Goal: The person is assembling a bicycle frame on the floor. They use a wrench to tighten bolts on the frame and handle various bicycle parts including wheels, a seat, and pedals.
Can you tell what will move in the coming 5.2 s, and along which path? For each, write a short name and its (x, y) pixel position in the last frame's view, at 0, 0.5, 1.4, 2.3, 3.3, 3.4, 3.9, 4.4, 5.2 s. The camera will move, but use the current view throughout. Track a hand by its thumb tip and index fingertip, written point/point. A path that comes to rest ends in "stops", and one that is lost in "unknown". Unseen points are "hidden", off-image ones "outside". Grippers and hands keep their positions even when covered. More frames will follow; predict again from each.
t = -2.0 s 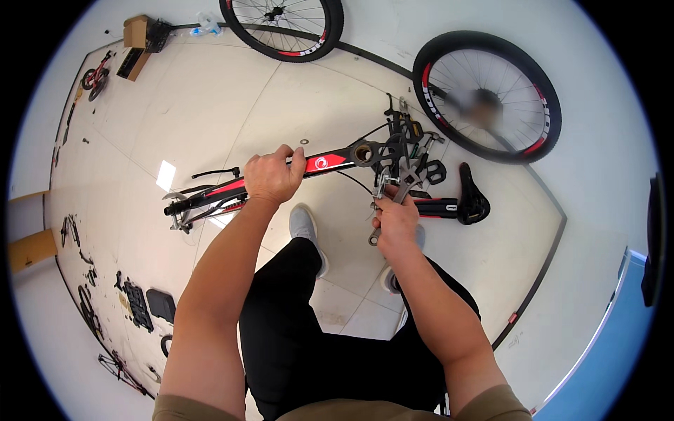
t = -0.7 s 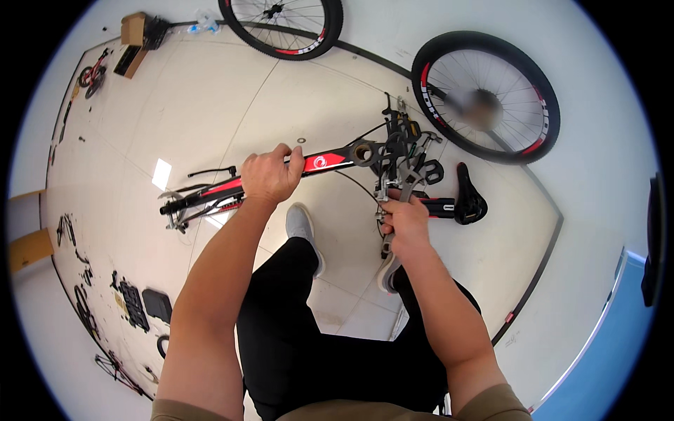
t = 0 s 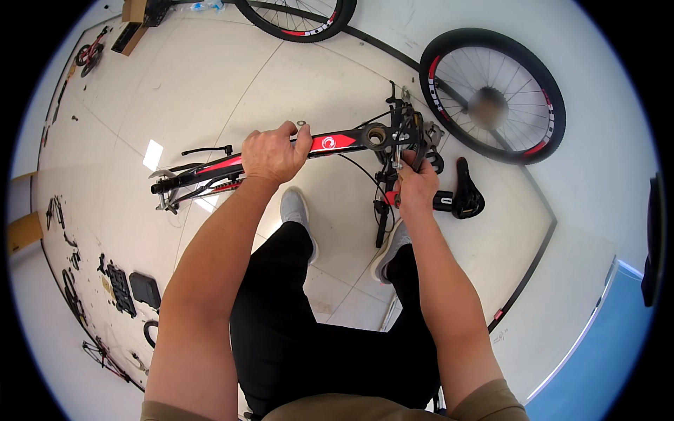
black and red bicycle frame: (319, 144) (319, 144) (320, 143) (315, 142) (296, 141) (292, 140) (345, 136) stops
adjustable wrench: (418, 161) (415, 163) (414, 160) (414, 148) (405, 180) (401, 176) (402, 178) (395, 177) (394, 174)
left hand: (305, 130)/(291, 138) (306, 131)/(291, 137) (307, 130)/(293, 136) (302, 128)/(288, 138) (282, 126)/(276, 135) (282, 126)/(283, 123) (354, 166)/(357, 101) (359, 157)/(337, 133) (358, 156)/(344, 128)
right hand: (398, 161)/(401, 156) (395, 164)/(400, 155) (395, 163)/(397, 156) (388, 154)/(391, 144) (388, 175)/(388, 173) (386, 172)/(385, 171) (388, 176)/(387, 170) (386, 175)/(384, 164) (386, 171)/(383, 160)

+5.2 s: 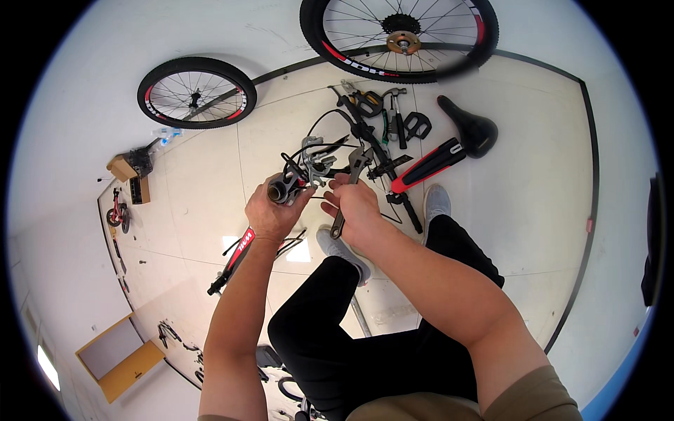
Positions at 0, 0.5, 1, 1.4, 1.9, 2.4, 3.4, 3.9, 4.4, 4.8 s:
adjustable wrench: (352, 182) (359, 162) (356, 139) (344, 141) (346, 142) (354, 143) stops
left hand: (311, 192)/(286, 181) (310, 191)/(287, 181) (311, 197)/(301, 169) (309, 198)/(303, 173) (308, 198)/(303, 169) (316, 192)/(296, 174) (313, 189)/(296, 180) stops
right hand: (340, 187)/(335, 178) (341, 174)/(338, 172) (329, 145)/(338, 152) (321, 152)/(331, 160) (322, 157)/(329, 160) (330, 151)/(338, 160) (330, 155)/(334, 163) (329, 160)/(334, 159) (332, 154)/(337, 159) (334, 157)/(337, 159)

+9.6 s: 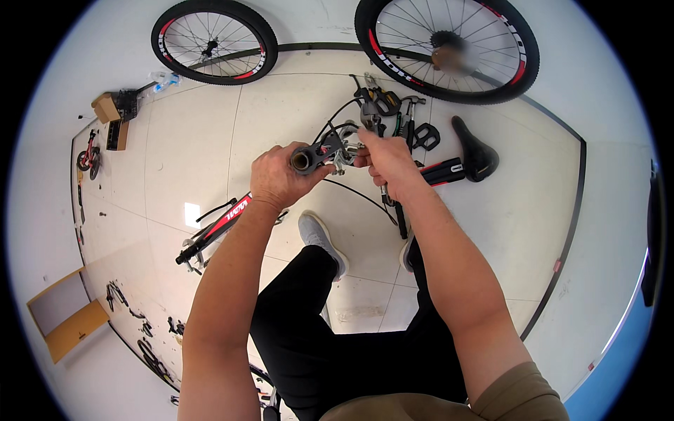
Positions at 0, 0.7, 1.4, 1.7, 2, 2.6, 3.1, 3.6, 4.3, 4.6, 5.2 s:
right hand: (360, 138)/(364, 154) (365, 145)/(370, 152) (363, 140)/(367, 152) (367, 137)/(368, 148) (361, 137)/(365, 149) (363, 138)/(365, 147) (363, 142)/(362, 139) (359, 139)/(361, 142) (365, 141)/(360, 156) (373, 148)/(370, 153) (368, 145)/(362, 146)

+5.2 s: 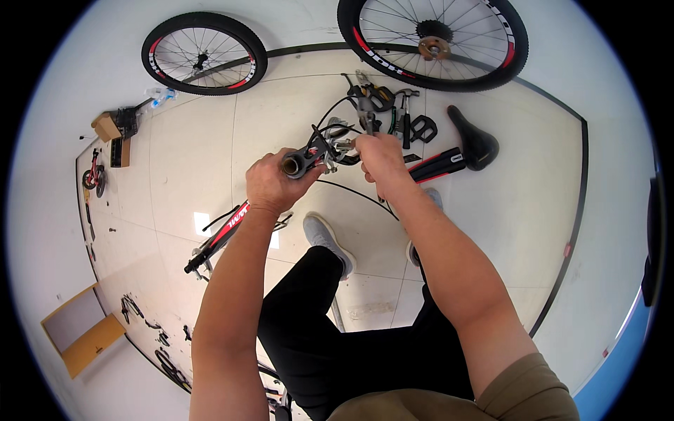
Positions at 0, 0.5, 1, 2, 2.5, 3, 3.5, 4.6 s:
adjustable wrench: (371, 126) (384, 125) (383, 125) (374, 128) (378, 128) (372, 129) (367, 127) (378, 134)
right hand: (360, 142)/(355, 144) (376, 138)/(366, 138) (372, 140)/(362, 139) (364, 144)/(355, 144) (368, 143)/(358, 142) (362, 145)/(353, 137) stops

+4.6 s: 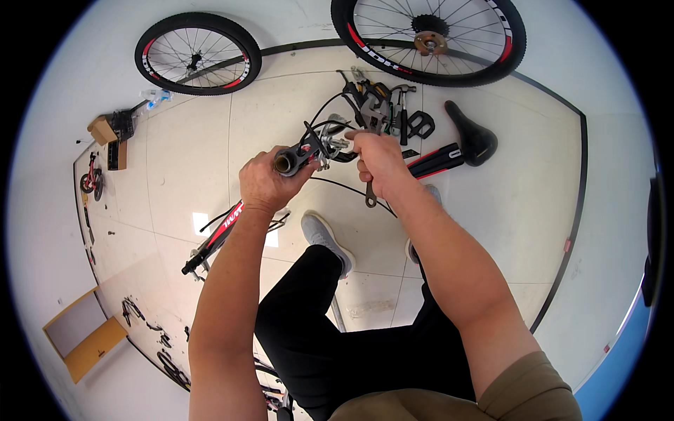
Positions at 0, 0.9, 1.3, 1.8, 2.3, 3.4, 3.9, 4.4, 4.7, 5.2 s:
black and red bicycle frame: (294, 160) (294, 160) (295, 159) (294, 162) (295, 163) (298, 160) (298, 160) (301, 160) (297, 160) (256, 202)
adjustable wrench: (374, 131) (370, 136) (370, 134) (359, 138) (363, 138) (365, 135) (365, 135) (363, 136) (361, 132) (359, 130)
right hand: (356, 147)/(351, 145) (353, 153)/(349, 147) (355, 152)/(349, 143) (343, 150)/(336, 143) (348, 153)/(339, 143) (351, 154)/(343, 143) (341, 148)/(342, 143) (339, 143)/(342, 143) (336, 140)/(343, 143) (355, 129)/(355, 139)

